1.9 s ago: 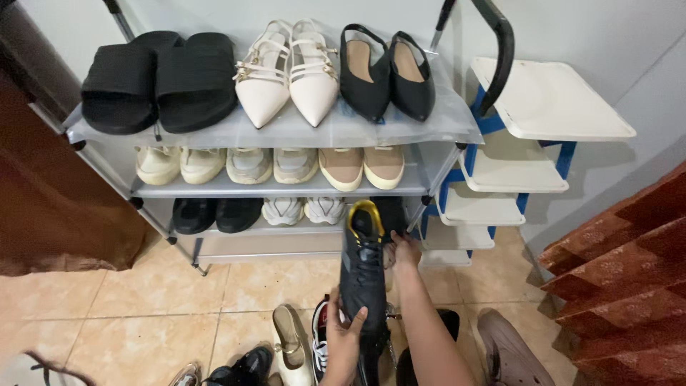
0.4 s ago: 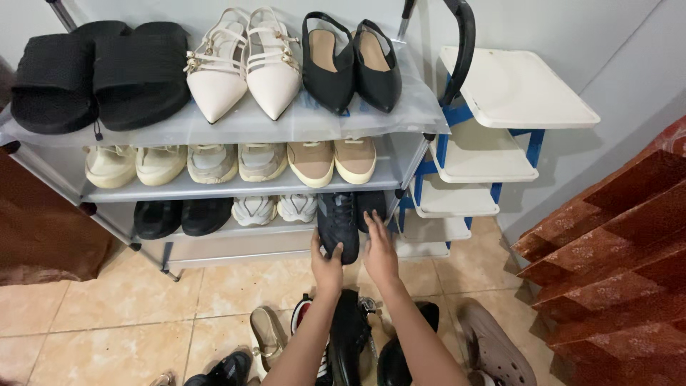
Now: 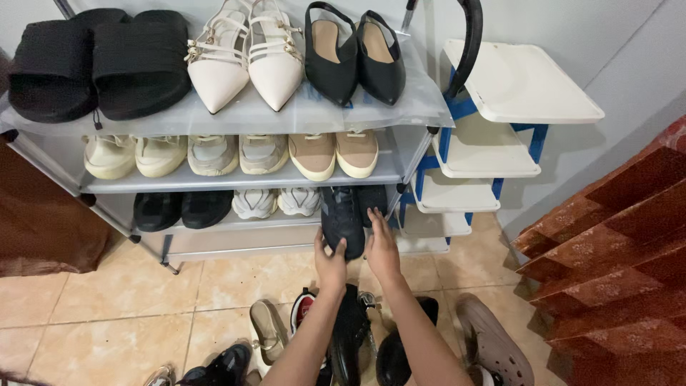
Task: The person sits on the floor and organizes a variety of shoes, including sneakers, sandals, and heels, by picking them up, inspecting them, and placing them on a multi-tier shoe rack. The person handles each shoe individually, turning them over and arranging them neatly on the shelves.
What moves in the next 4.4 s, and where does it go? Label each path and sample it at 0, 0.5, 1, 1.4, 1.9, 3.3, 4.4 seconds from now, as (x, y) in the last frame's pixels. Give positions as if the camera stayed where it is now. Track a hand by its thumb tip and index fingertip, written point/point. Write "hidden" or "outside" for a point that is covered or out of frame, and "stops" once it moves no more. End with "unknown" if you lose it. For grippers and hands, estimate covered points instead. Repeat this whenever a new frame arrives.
dark sneaker with yellow lining: (342, 220) (338, 205) stops
left hand: (343, 241)/(321, 228) (347, 224)/(323, 196) (345, 256)/(342, 221) (343, 247)/(338, 212) (348, 248)/(348, 213) (304, 288)/(286, 252) outside
right hand: (373, 235)/(371, 209) (371, 242)/(372, 214) (364, 252)/(374, 224) (368, 245)/(375, 216) (367, 233)/(370, 202) (337, 278)/(344, 245) outside

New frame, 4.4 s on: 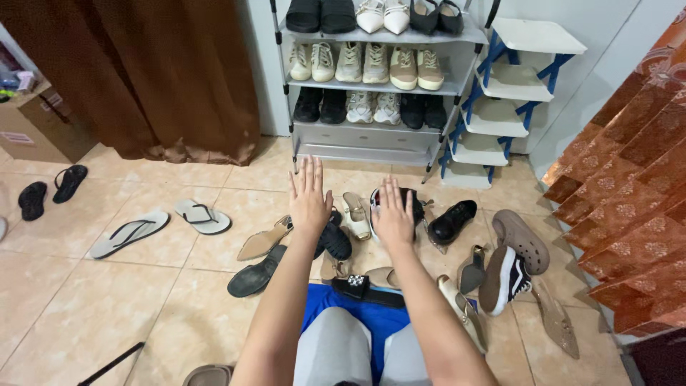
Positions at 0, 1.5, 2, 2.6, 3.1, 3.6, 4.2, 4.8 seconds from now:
black leather lace-up shoe: (413, 209) (413, 209) (413, 209) (413, 209) (413, 209) (404, 223) (405, 197) (390, 118)
left hand: (330, 192)/(316, 159) (358, 267)/(341, 243) (398, 286)/(390, 259) (372, 282)/(361, 259) (324, 273)/(310, 256) (320, 279)/(305, 261) (376, 205)/(372, 202) (357, 124)/(394, 128)
right hand: (373, 207)/(384, 180) (389, 257)/(401, 229) (433, 282)/(449, 256) (405, 274)/(415, 248) (391, 239)/(406, 221) (397, 244)/(414, 245) (409, 217)/(419, 219) (375, 196)/(385, 166)

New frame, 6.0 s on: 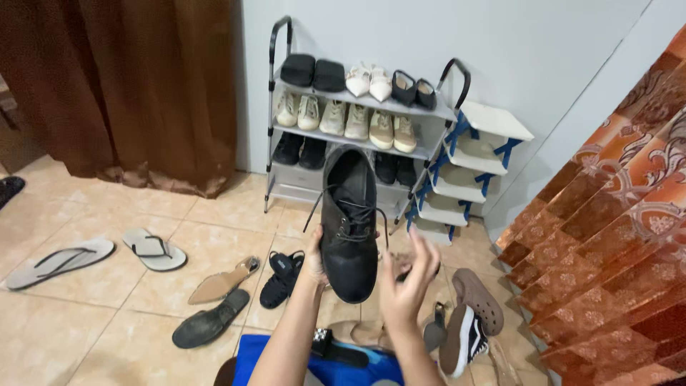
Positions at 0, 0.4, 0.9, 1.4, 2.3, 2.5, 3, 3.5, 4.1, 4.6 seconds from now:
black leather lace-up shoe: (349, 225) (342, 254) (343, 272) (344, 268) (349, 265) (357, 272) (358, 265) (335, 281) (340, 282) (342, 267)
left hand: (314, 227)/(360, 217) (314, 256)/(334, 248) (319, 267)/(343, 267) (320, 265)/(342, 265) (320, 249)/(322, 247) (337, 238)/(329, 234) (353, 227)/(358, 229) (356, 224)/(359, 228) (358, 211)/(359, 221) (368, 214)/(371, 213)
right hand: (385, 256)/(409, 235) (376, 239)/(374, 235) (356, 224)/(358, 218) (355, 245)/(359, 242) (347, 214)/(343, 220) (357, 212)/(353, 216) (374, 208)/(370, 210) (372, 198)/(365, 201) (364, 231)/(362, 220) (357, 226)/(361, 210)

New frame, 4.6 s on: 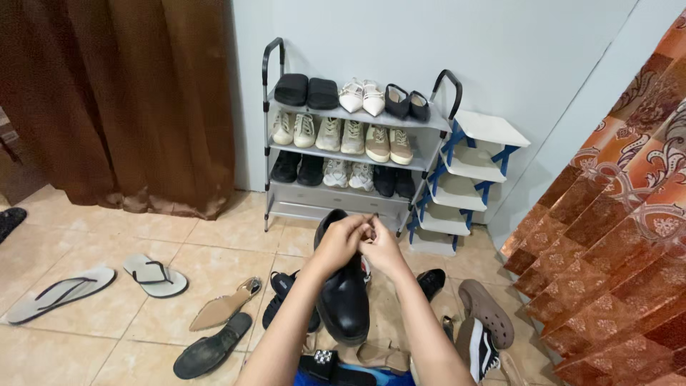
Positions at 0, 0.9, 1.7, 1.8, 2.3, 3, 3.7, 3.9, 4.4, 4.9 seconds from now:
black leather lace-up shoe: (342, 281) (324, 263) (288, 203) (287, 206) (308, 224) (335, 245) (325, 266) (324, 270) (338, 243) (350, 244)
left hand: (364, 227)/(367, 226) (339, 208)/(340, 210) (282, 166)/(288, 172) (291, 166)/(296, 171) (297, 165)/(303, 168) (320, 204)/(317, 196) (322, 219)/(320, 222) (321, 226)/(320, 230) (327, 200)/(333, 209) (334, 192)/(343, 189)
right hand: (355, 239)/(359, 222) (335, 217)/(340, 211) (357, 191)/(359, 190) (348, 196)/(353, 190) (324, 195)/(329, 189) (346, 198)/(344, 197) (354, 224)/(353, 223) (351, 234)/(349, 234) (356, 208)/(353, 208) (351, 202)/(345, 197)

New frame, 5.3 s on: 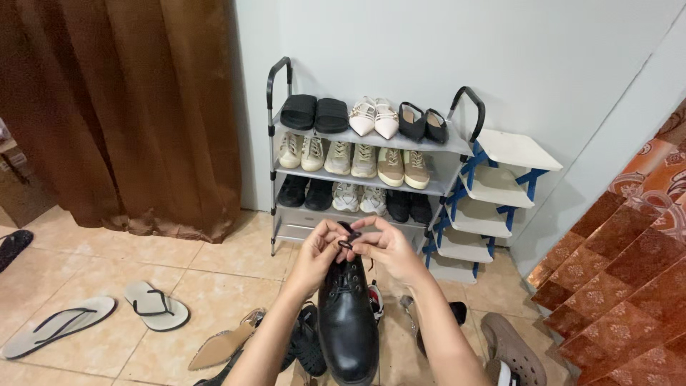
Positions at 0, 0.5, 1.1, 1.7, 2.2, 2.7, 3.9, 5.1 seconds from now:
black leather lace-up shoe: (347, 309) (327, 303) (344, 286) (334, 302) (308, 321) (305, 309) (335, 292) (400, 241)
left hand: (344, 237)/(345, 235) (347, 232)/(344, 239) (352, 239)/(353, 235) (335, 267)/(336, 263) (311, 303)/(309, 300) (300, 311)/(296, 313) (309, 291)/(323, 283) (376, 202)/(402, 197)
right hand: (357, 245)/(355, 231) (352, 250)/(355, 244) (354, 245)/(361, 237) (341, 273)/(343, 270) (318, 307)/(316, 309) (332, 315)/(332, 319) (343, 277)/(337, 273) (372, 296)/(411, 265)

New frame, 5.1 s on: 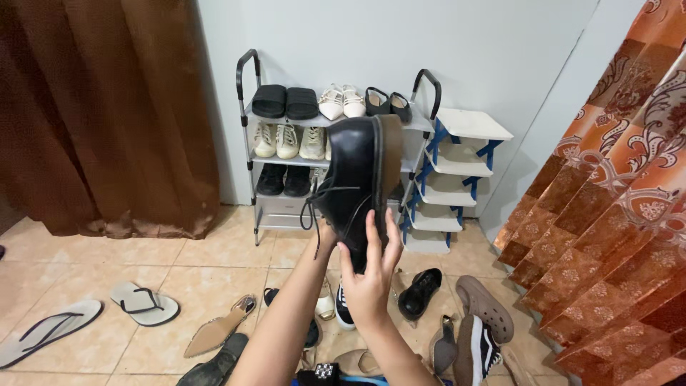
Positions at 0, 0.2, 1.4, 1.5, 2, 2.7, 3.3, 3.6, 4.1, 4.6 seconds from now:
black leather lace-up shoe: (359, 191) (355, 191) (285, 237) (284, 231) (276, 210) (270, 210) (270, 216) stops
left hand: (344, 173)/(367, 168) (337, 178)/(361, 172) (280, 261)/(273, 261) (284, 260)/(277, 258) (281, 236)/(277, 235) (271, 226)/(269, 228) (312, 289)/(301, 278) (346, 284)/(337, 271) (393, 298)/(383, 280) (408, 311)/(397, 289)
right hand: (341, 244)/(371, 211) (343, 246)/(368, 213) (299, 274)/(300, 273) (296, 267)/(298, 269) (284, 229)/(288, 227) (277, 228)/(279, 231) (328, 293)/(333, 271) (363, 287)/(370, 267) (405, 310)/(417, 290) (420, 316)/(433, 299)

